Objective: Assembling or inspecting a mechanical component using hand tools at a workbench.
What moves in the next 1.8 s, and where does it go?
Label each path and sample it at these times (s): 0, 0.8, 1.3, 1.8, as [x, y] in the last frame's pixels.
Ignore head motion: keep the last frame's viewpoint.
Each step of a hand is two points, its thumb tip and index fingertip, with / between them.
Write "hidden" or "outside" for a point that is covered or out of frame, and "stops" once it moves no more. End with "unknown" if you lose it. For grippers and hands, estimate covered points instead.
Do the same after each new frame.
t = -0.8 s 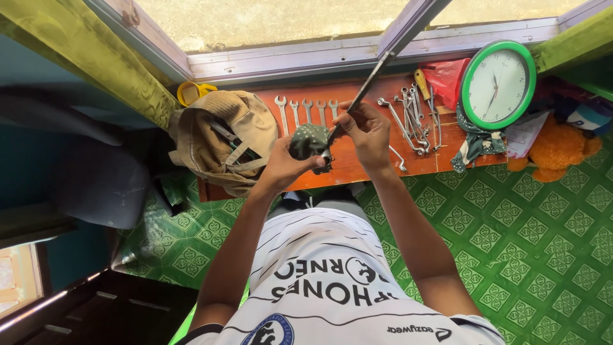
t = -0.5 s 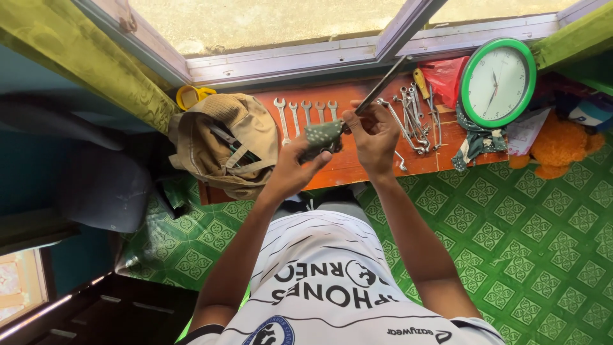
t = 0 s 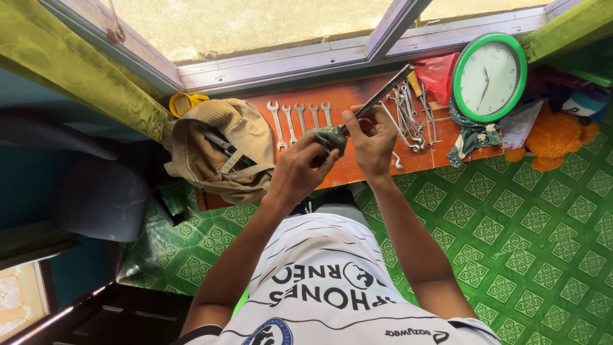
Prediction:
long metal T-handle socket wrench: [370, 105] [360, 108] [327, 119] [339, 103]
green dotted rag: [329, 140] [331, 148] [338, 119] [347, 95]
left hand: [338, 154]/[328, 152] [328, 147]/[334, 139] [335, 120]/[333, 105] [341, 93]/[344, 86]
right hand: [348, 112]/[353, 111] [351, 114]/[341, 113] [336, 134]/[327, 136] [351, 117]/[345, 132]

